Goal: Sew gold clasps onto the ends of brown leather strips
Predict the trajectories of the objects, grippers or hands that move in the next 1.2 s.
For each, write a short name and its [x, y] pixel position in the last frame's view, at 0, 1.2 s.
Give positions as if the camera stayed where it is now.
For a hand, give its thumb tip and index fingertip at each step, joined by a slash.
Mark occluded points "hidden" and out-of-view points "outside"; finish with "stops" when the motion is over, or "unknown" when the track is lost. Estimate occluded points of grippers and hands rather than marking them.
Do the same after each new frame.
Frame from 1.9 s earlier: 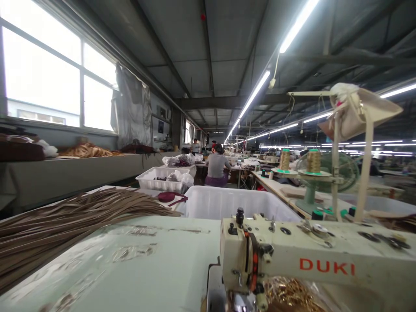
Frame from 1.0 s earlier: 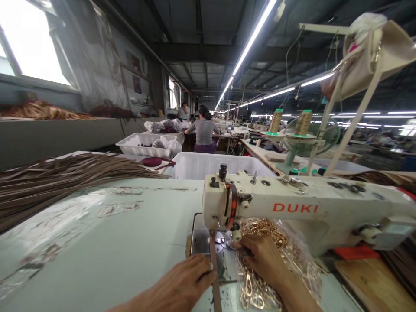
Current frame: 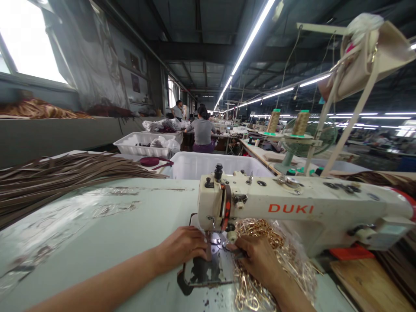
brown leather strip: [209, 245] [186, 206]
left hand: [210, 255]/[211, 258] [202, 246]/[210, 237]

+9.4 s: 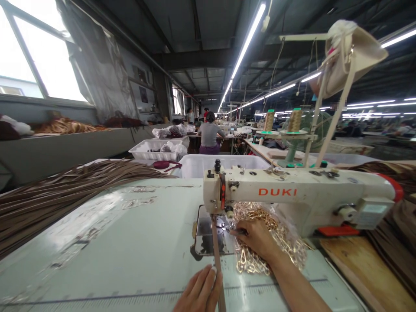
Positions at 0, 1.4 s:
brown leather strip: [216, 251] [215, 235]
left hand: [213, 297]/[221, 278] [213, 255]/[220, 252]

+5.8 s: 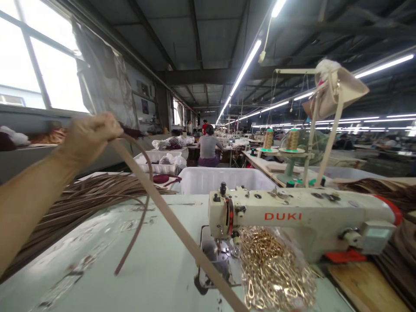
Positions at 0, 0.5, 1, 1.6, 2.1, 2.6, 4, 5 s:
brown leather strip: [124, 152] [106, 226] [94, 244] [74, 273] [72, 278] [69, 278] outside [70, 281]
gold swivel clasp: hidden hidden hidden [251, 285] [242, 280] [236, 286] [221, 288] [231, 302]
small thread snips: hidden hidden hidden [272, 281] [261, 291] [254, 286] [239, 301] [245, 301]

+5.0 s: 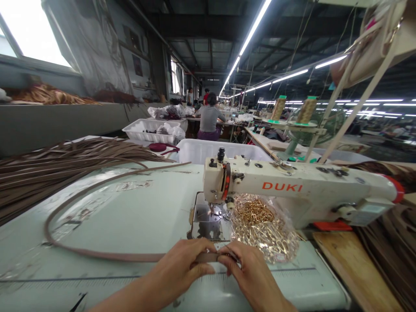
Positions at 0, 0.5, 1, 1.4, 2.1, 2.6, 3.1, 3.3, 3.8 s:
brown leather strip: [47, 230] [54, 226] [57, 222] [62, 217] [96, 197] [136, 173] [124, 177] [111, 191] [105, 194]
gold swivel clasp: [219, 255] [217, 254] hidden hidden [210, 231] [212, 224] hidden hidden hidden
left hand: [211, 267]/[217, 255] [210, 258]/[212, 261] [206, 227]/[209, 226] [206, 223]/[206, 220] [208, 217]/[210, 216] [206, 213]/[212, 213] [207, 214]/[210, 214] stops
right hand: [220, 257]/[218, 262] [218, 259]/[220, 268] [218, 229]/[219, 230] [217, 226]/[210, 229] [218, 219]/[212, 218] [220, 224]/[217, 224] stops

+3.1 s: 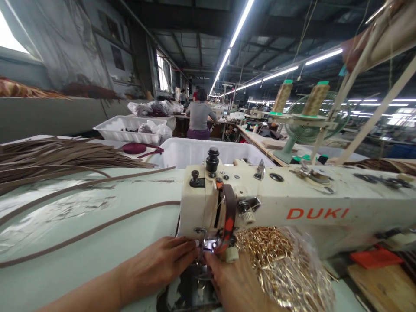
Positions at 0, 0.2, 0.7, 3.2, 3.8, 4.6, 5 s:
brown leather strip: [13, 215] outside outside outside outside outside outside
right hand: [217, 265]/[207, 263] [219, 264]/[208, 262] [217, 267]/[205, 261] [230, 252]/[215, 246] [224, 246]/[218, 252] [222, 245]/[222, 252] [215, 250]/[215, 244]

